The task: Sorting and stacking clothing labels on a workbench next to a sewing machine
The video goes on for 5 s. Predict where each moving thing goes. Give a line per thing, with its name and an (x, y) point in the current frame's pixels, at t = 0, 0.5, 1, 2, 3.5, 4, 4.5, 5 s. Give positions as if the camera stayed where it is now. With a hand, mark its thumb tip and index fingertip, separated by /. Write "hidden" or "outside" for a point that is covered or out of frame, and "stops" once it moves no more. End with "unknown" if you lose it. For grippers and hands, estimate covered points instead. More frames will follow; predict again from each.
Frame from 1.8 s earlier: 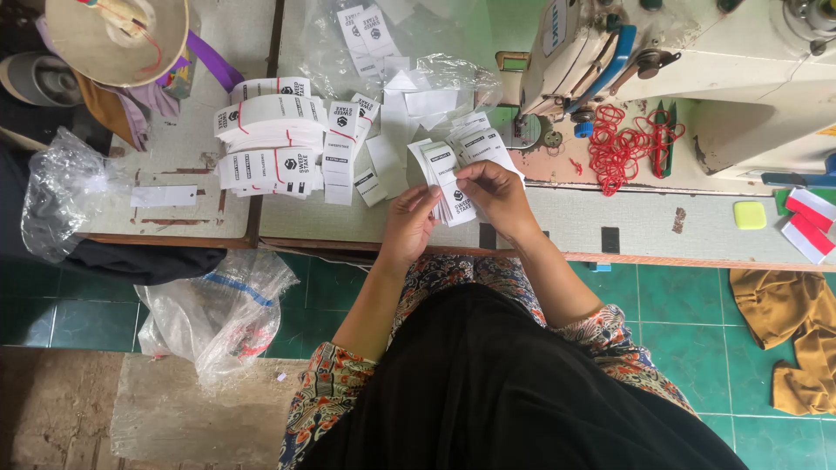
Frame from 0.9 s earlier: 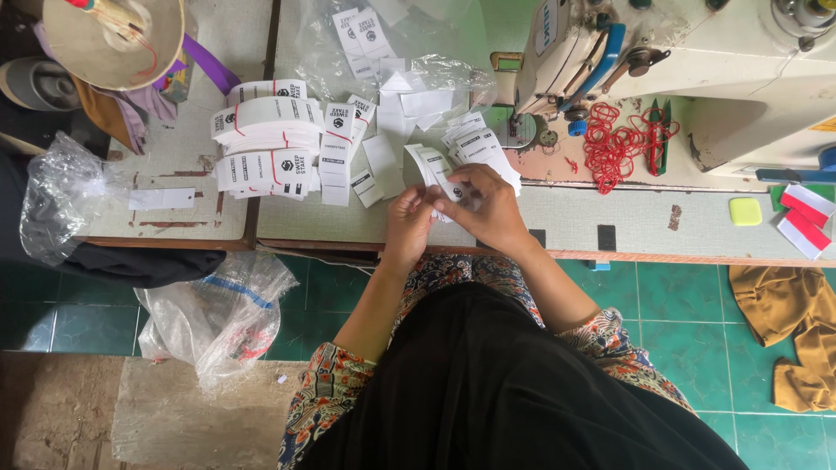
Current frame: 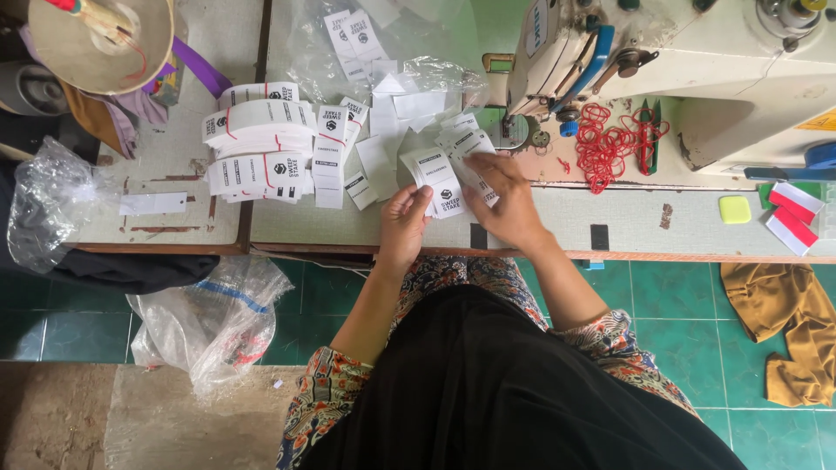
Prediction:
left hand: (431, 191)/(434, 185) (430, 191)/(431, 181) (420, 187)/(416, 181) (423, 186)/(411, 169) (430, 193)/(404, 163) (432, 194)/(435, 181) stops
right hand: (467, 186)/(464, 164) (450, 187)/(454, 163) (457, 210)/(458, 182) (452, 217)/(448, 194) (456, 201)/(452, 200) (457, 188)/(450, 162) (443, 196)/(442, 169) (443, 200)/(443, 172)

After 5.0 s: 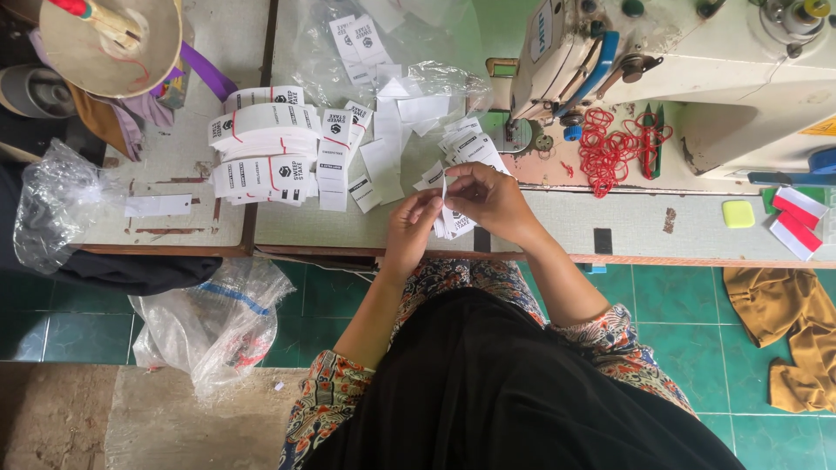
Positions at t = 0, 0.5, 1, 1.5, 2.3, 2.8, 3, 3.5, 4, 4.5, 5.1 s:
small stack of white clothing labels: (445, 201) (446, 200) (445, 201) (446, 201) (445, 196) (438, 190) (438, 189) (441, 192) (434, 188) (440, 191) (429, 185)
white printed clothing label: (445, 196) (453, 200) (453, 202) (454, 201) (491, 164) (486, 166) (486, 166) hidden hidden hidden hidden
white printed clothing label: hidden hidden hidden hidden hidden hidden hidden (443, 191) (442, 190) (491, 165) (489, 163)
left hand: (438, 202)/(441, 191) (446, 208)/(446, 194) (450, 209)/(446, 193) (452, 214)/(447, 196) (441, 208)/(426, 177) (443, 205)/(405, 168) (440, 202)/(410, 168) (435, 204)/(423, 177) (437, 207)/(426, 180) (437, 202)/(422, 172) (435, 200)/(421, 175)
right hand: (447, 205)/(446, 177) (448, 195)/(451, 174) (453, 193)/(451, 174) (449, 195)/(456, 188) (494, 155)/(497, 148) (454, 199)/(459, 184) (459, 207)/(462, 185) (460, 219)/(462, 196) (461, 208)/(462, 202) (505, 167)/(512, 170) (459, 217)/(462, 192)

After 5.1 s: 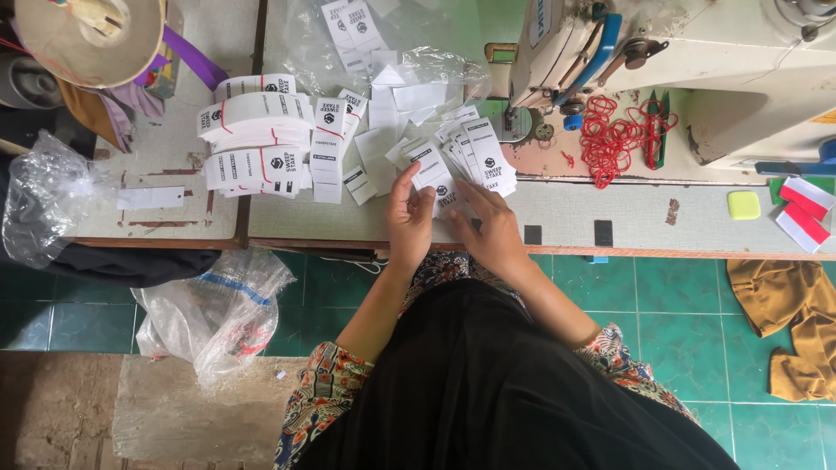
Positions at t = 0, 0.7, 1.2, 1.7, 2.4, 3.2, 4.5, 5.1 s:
white printed clothing label: hidden (432, 179) (437, 181) (436, 184) (445, 186) (444, 187) (476, 152) (485, 155)
left hand: (432, 191)/(418, 165) (431, 191)/(417, 165) (434, 195)/(432, 174) (431, 189)/(440, 193) (444, 201)/(445, 187) (441, 200)/(442, 184) (432, 197)/(425, 172) (435, 194)/(394, 155)
right hand: (456, 209)/(459, 183) (452, 213)/(457, 187) (445, 196)/(448, 187) (444, 195)/(446, 186) (453, 187)/(449, 181) (457, 190)/(451, 178) (483, 157)/(485, 150) (447, 192)/(450, 171)

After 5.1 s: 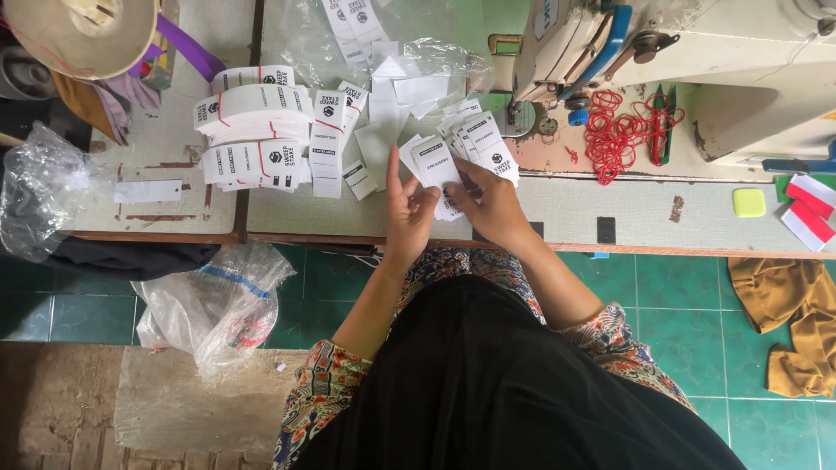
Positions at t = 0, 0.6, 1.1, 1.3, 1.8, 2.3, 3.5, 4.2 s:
left hand: (438, 189)/(397, 148) (414, 138)/(404, 121) (433, 140)/(419, 118) (428, 140)/(429, 122) (417, 174)/(429, 169) stops
right hand: (450, 187)/(453, 165) (458, 174)/(445, 157) (465, 172)/(458, 144) (449, 194)/(450, 160) (443, 194)/(447, 164) (441, 191)/(445, 172) (447, 181)/(452, 154) (442, 189)/(444, 177)

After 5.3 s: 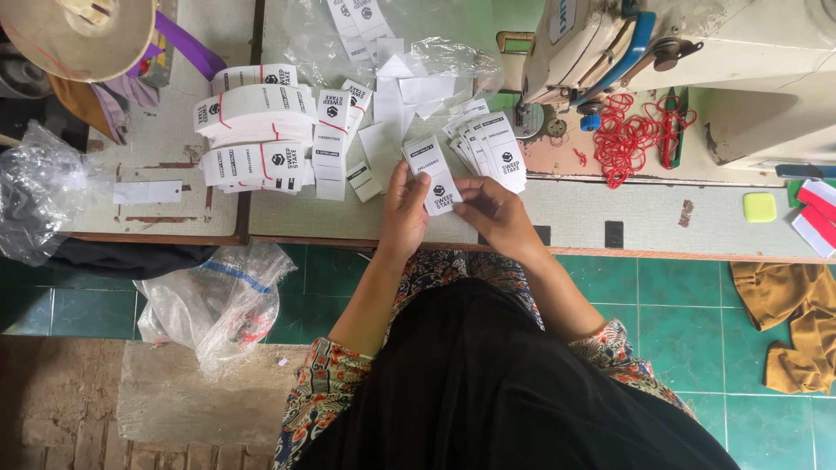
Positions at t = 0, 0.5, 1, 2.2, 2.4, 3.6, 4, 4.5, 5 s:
white printed clothing label: (432, 175) (438, 176) (438, 180) (491, 152) (494, 149) (483, 146) stops
left hand: (423, 178)/(422, 156) (428, 178)/(433, 156) (431, 181)/(438, 170) (432, 185)/(433, 177) (432, 182)/(433, 173) (438, 176)/(440, 164) (437, 176)/(441, 165) (429, 178)/(438, 161) (430, 180)/(435, 162)
right hand: (456, 211)/(455, 185) (465, 184)/(461, 187) (458, 180)/(457, 189) (499, 150)/(502, 158) (470, 167)/(511, 127) (451, 193)/(457, 162) (452, 188)/(458, 157) (455, 173)/(458, 150) (452, 175)/(452, 156)

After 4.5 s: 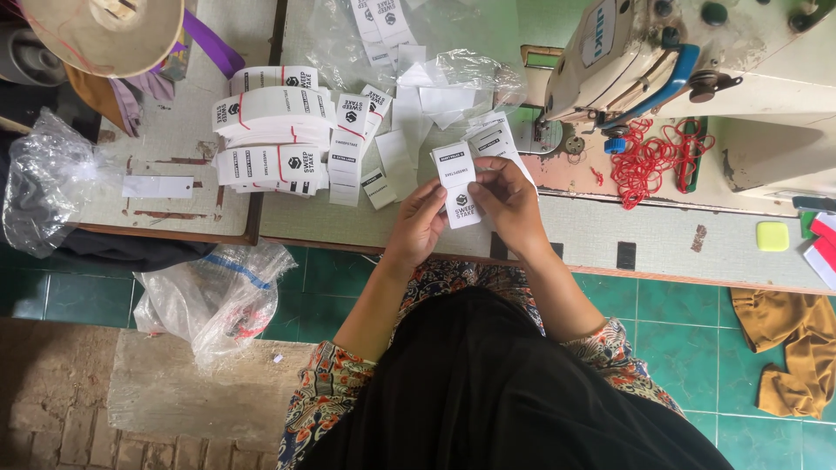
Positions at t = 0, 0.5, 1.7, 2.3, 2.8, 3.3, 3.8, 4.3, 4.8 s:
white printed clothing label: (458, 187) (459, 187) (461, 194) (504, 177) (501, 172) (501, 172) hidden hidden hidden
white printed clothing label: hidden hidden hidden (456, 188) (456, 188) (462, 192) (499, 170) (515, 163) (515, 163)
left hand: (444, 191)/(455, 174) (445, 193)/(451, 175) (452, 191)/(453, 184) (451, 193)/(452, 183) (452, 195)/(453, 184) (453, 192)/(455, 181) (453, 195)/(453, 180) (450, 192)/(449, 177) (461, 207)/(457, 174)
right hand: (471, 188)/(475, 164) (468, 189)/(469, 170) (463, 203)/(471, 192) (507, 169)/(509, 176) (489, 184)/(488, 182) (466, 195)/(474, 190) (509, 166)/(509, 174) (471, 201)/(475, 183) (475, 186)/(477, 169)

